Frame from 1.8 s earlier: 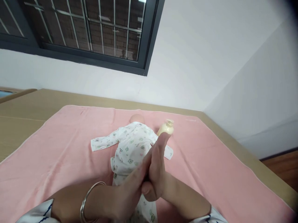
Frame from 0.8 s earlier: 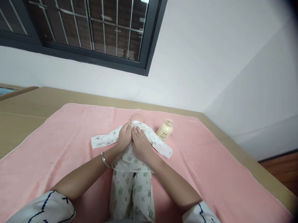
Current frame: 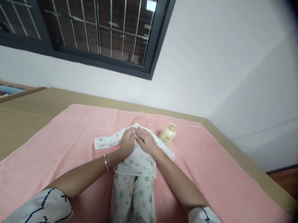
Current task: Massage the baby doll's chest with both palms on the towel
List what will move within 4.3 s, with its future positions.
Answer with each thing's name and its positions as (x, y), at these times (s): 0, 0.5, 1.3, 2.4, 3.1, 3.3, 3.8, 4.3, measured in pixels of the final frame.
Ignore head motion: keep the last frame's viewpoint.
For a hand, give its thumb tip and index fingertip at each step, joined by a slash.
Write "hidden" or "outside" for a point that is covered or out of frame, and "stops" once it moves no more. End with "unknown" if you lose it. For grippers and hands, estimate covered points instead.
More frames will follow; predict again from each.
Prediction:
left hand: (134, 132)/(136, 128) (132, 134)/(130, 125) (137, 138)/(138, 131) (137, 136)/(136, 129) (136, 136)/(132, 130) (138, 140)/(136, 133) (139, 140)/(133, 133) (135, 134)/(137, 129)
right hand: (136, 138)/(132, 131) (138, 143)/(133, 135) (141, 135)/(142, 129) (142, 135)/(144, 130) (140, 139)/(140, 137) (142, 135)/(143, 133) (142, 134)/(142, 131) (139, 136)/(138, 131)

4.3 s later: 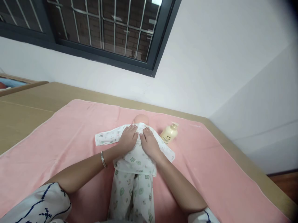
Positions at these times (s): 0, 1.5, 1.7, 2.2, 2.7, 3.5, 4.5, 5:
left hand: (137, 132)/(138, 127) (137, 132)/(137, 127) (137, 134)/(138, 129) (137, 133)/(138, 126) (138, 133)/(138, 127) (136, 134)/(136, 127) (138, 137)/(139, 129) (156, 123)/(166, 129)
right hand: (141, 134)/(140, 129) (142, 138)/(140, 132) (142, 135)/(140, 131) (141, 138)/(139, 132) (142, 134)/(141, 127) (143, 134)/(145, 124) (147, 133)/(146, 124) (181, 123)/(180, 118)

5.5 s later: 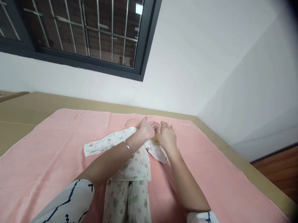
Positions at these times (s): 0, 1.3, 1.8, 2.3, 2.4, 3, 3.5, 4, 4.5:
right hand: (159, 126)/(159, 122) (121, 174)/(125, 146) (116, 180)/(123, 147) (122, 160)/(126, 136) (124, 151)/(126, 133) (130, 146)/(127, 136) (128, 148)/(127, 137) (132, 144)/(132, 135) (133, 141)/(134, 133)

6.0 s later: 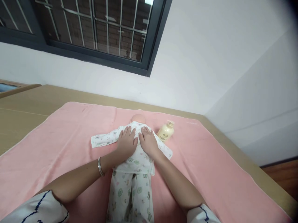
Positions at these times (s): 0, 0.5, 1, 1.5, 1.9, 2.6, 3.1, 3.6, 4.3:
left hand: (135, 137)/(135, 129) (135, 136)/(135, 128) (135, 135)/(134, 128) (134, 134)/(133, 126) (135, 138)/(134, 129) (137, 137)/(137, 130) (136, 136)/(136, 129) (134, 133)/(135, 126) (135, 126)/(135, 121)

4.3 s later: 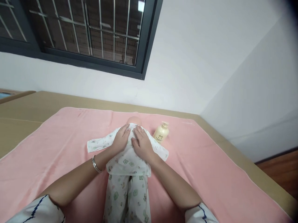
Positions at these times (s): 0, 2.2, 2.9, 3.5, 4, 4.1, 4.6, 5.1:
left hand: (129, 128)/(130, 123) (141, 157)/(148, 152) (127, 132)/(130, 128) (126, 131)/(130, 128) (130, 135)/(131, 129) stops
right hand: (132, 138)/(131, 128) (122, 170)/(123, 148) (135, 136)/(139, 129) (128, 142)/(125, 133) (134, 137)/(137, 130) (132, 140)/(133, 132) stops

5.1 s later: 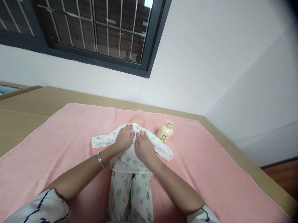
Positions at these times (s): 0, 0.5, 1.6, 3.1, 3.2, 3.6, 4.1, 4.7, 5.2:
right hand: (137, 139)/(137, 131) (139, 134)/(141, 126) (139, 136)/(138, 129) (139, 134)/(140, 127) (140, 134)/(140, 127) (136, 141)/(136, 132) (138, 138)/(138, 131) (137, 139)/(138, 131) (144, 130)/(143, 123)

